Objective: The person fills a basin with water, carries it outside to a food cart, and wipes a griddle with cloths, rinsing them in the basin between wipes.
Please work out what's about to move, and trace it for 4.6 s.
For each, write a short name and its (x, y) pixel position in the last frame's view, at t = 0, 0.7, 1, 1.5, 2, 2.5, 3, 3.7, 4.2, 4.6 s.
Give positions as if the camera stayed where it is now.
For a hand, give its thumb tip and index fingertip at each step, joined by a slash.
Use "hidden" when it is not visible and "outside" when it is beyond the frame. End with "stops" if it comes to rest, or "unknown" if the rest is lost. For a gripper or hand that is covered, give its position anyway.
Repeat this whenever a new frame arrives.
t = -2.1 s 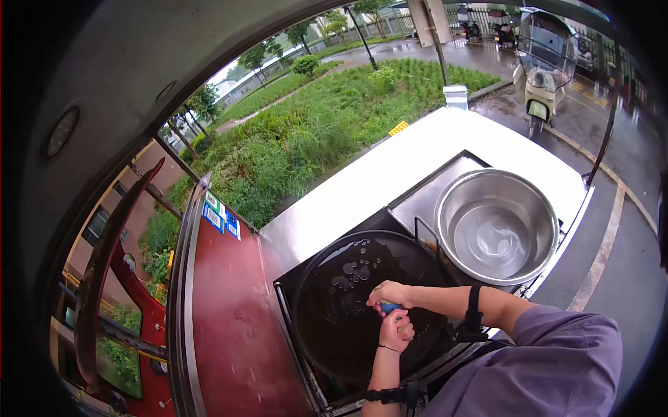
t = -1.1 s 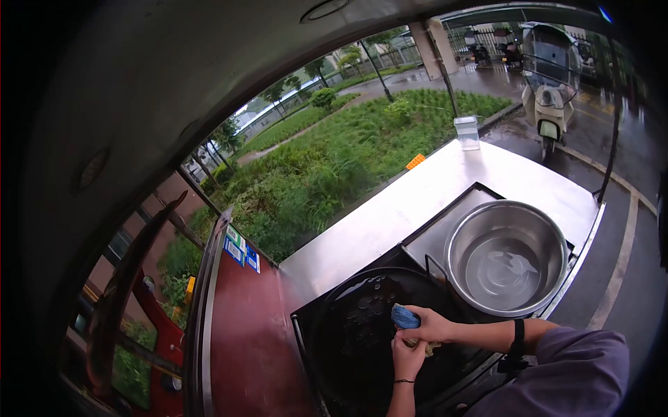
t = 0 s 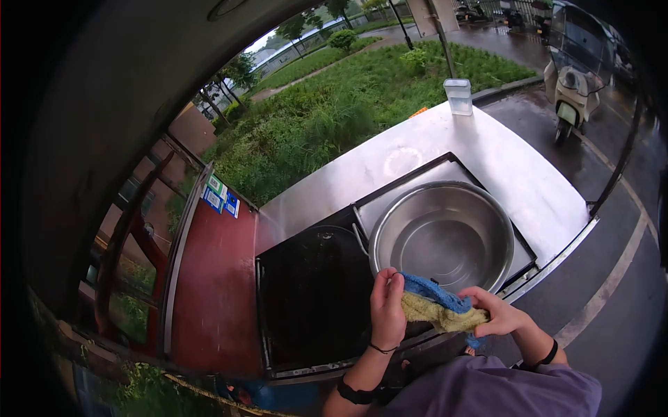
blue cloth: (434, 293) (410, 326) (403, 324) (395, 305) (404, 315) (352, 356) (313, 346) (303, 330) (313, 303) (309, 314)
yellow cloth: (438, 314) (399, 340) (393, 354) (377, 330) (371, 345) (335, 379) (289, 375) (264, 360) (257, 352) (264, 335)
left hand: (396, 274)/(398, 272) (381, 313)/(385, 311) (373, 313)/(378, 307) (350, 289)/(364, 295) (383, 319)/(373, 294) (335, 354)/(333, 349) (290, 355)/(283, 341) (254, 328)/(254, 326) (249, 318)/(255, 321) (279, 319)/(279, 296)
right hand: (469, 331)/(456, 298) (423, 350)/(420, 336) (417, 344)/(416, 335) (397, 339)/(389, 311) (399, 329)/(403, 317) (338, 375)/(345, 352) (304, 338)/(310, 336) (297, 313)/(288, 310) (309, 279)/(303, 280) (278, 311)/(269, 310)

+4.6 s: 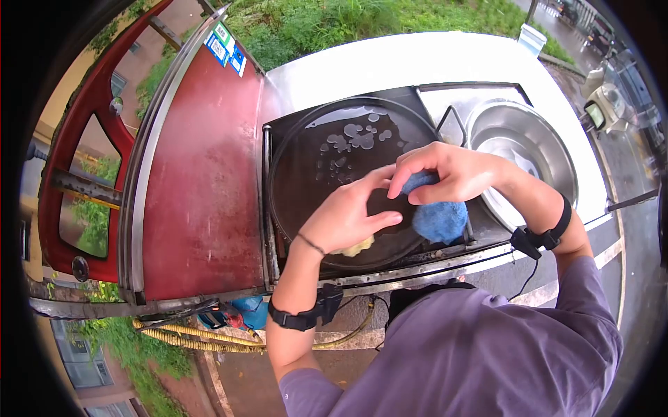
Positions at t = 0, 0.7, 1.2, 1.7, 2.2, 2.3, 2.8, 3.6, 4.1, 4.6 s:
blue cloth: (436, 212) (368, 126) (381, 159) stops
yellow cloth: (357, 246) (361, 250) (364, 253) (420, 238) (410, 248) (389, 226) (312, 189) (302, 162) (318, 132) (364, 121)
left hand: (401, 217)/(397, 175) (336, 150)/(330, 145) (386, 218)/(384, 187) (407, 241)/(393, 232) (354, 232)/(337, 241) (331, 214)/(310, 217) (289, 235)/(285, 230) (316, 144)/(297, 139) (342, 117)/(324, 111) (399, 122)/(391, 108)
right hand: (417, 203)/(396, 199) (417, 125)/(410, 118) (380, 244)/(360, 206) (437, 228)/(434, 215) (414, 211)/(410, 206) (388, 190)/(385, 182) (344, 219)/(339, 213) (431, 243)/(427, 228) (428, 249)/(426, 236) (430, 254)/(427, 241)

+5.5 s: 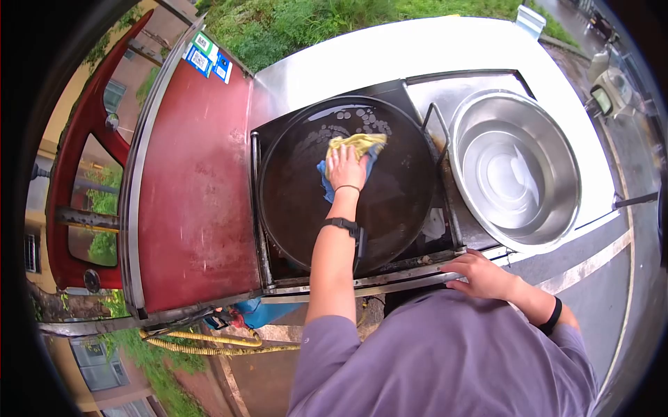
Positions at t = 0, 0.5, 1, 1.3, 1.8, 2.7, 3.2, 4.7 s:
blue cloth: (342, 175) (361, 192) (356, 255) (320, 230) (314, 167) (353, 207) (321, 215) (313, 228)
yellow cloth: (356, 148) (398, 189) (339, 237) (292, 206) (286, 149) (392, 206) (300, 190) (296, 203)
left hand: (366, 157)/(352, 144) (418, 217)/(414, 200) (353, 252)/(336, 231) (304, 207)/(285, 203) (303, 136)/(283, 138) (407, 234)/(406, 211) (311, 192)/(291, 185) (303, 208)/(288, 198)
right hand: (453, 286)/(446, 270) (456, 294)/(450, 280) (461, 285)/(454, 272) (455, 276)/(450, 262) (440, 258)/(437, 245) (451, 276)/(446, 263) (464, 266)/(460, 253) (470, 277)/(467, 264)

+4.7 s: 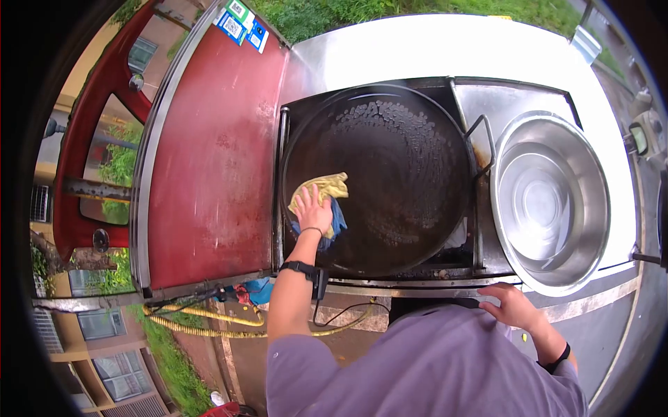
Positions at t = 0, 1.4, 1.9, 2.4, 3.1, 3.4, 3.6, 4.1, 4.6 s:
blue cloth: (334, 221) (360, 224) (292, 192) (390, 173) (309, 172) (348, 139) (378, 137) (345, 225) (290, 188)
yellow cloth: (319, 191) (387, 247) (321, 156) (429, 203) (331, 133) (383, 101) (428, 134) (378, 244) (322, 178)
left hand: (327, 197)/(312, 184) (382, 270)/(395, 251) (331, 161)/(322, 144) (423, 228)/(443, 209) (343, 130)/(325, 124) (404, 104)/(390, 92) (443, 154)/(446, 134) (366, 266)/(377, 241) (326, 182)/(326, 166)
right hand: (483, 307)/(483, 293) (486, 315)/(485, 301) (483, 312)/(484, 298) (472, 308)/(473, 294) (485, 313)/(488, 300) (478, 320)/(481, 308) (472, 313)/(474, 301) (470, 307)/(467, 294) (466, 311)/(466, 298)

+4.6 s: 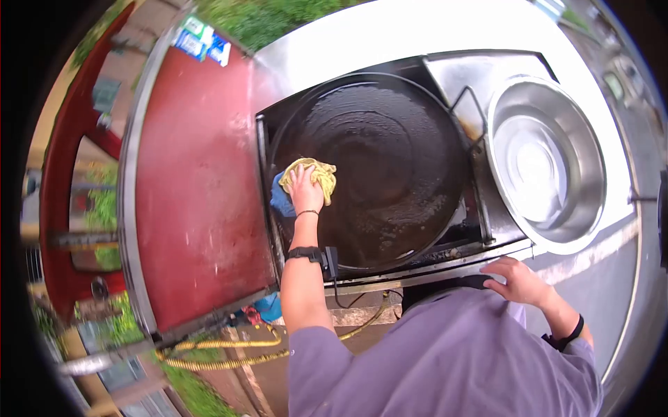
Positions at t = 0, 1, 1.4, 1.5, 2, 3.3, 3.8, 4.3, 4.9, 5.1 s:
blue cloth: (281, 196) (574, 367) (555, 386) (542, 396) hidden (541, 399) (539, 413) outside outside (526, 409)
yellow cloth: (311, 179) (591, 354) (567, 380) (553, 393) (552, 400) (547, 401) (542, 407) outside (537, 416) (545, 410)
left hand: (316, 183)/(313, 166) (596, 352)/(611, 339) (565, 380)/(573, 368) (549, 398)/(562, 385) (539, 406)/(546, 402) (528, 405)/(528, 401) (535, 405)/(539, 399) outside outside (519, 412)/(518, 405)
right hand: (488, 285)/(486, 273) (551, 366)/(562, 327) (568, 395)/(571, 378) (559, 397)/(559, 388) (562, 403)/(553, 394) (548, 398)/(547, 399) (546, 404)/(545, 403) outside (544, 414)/(541, 412) (542, 410)/(538, 409)

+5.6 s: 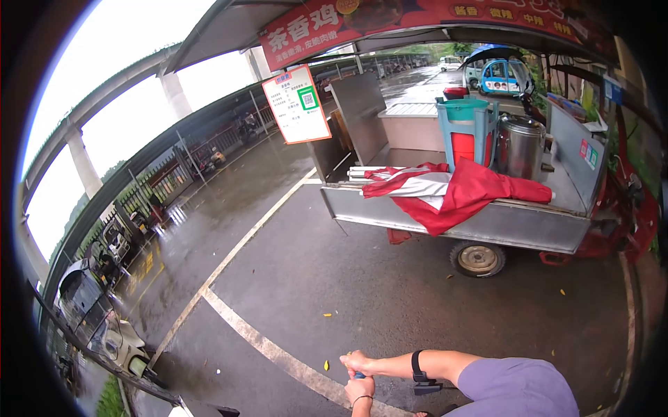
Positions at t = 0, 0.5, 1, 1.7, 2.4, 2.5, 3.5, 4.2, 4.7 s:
blue cloth: (359, 376) outside hidden hidden hidden hidden hidden hidden hidden
yellow cloth: (294, 402) outside hidden hidden outside outside hidden hidden hidden
left hand: (369, 373)/(359, 383) outside unknown
right hand: (338, 359)/(345, 366) outside unknown

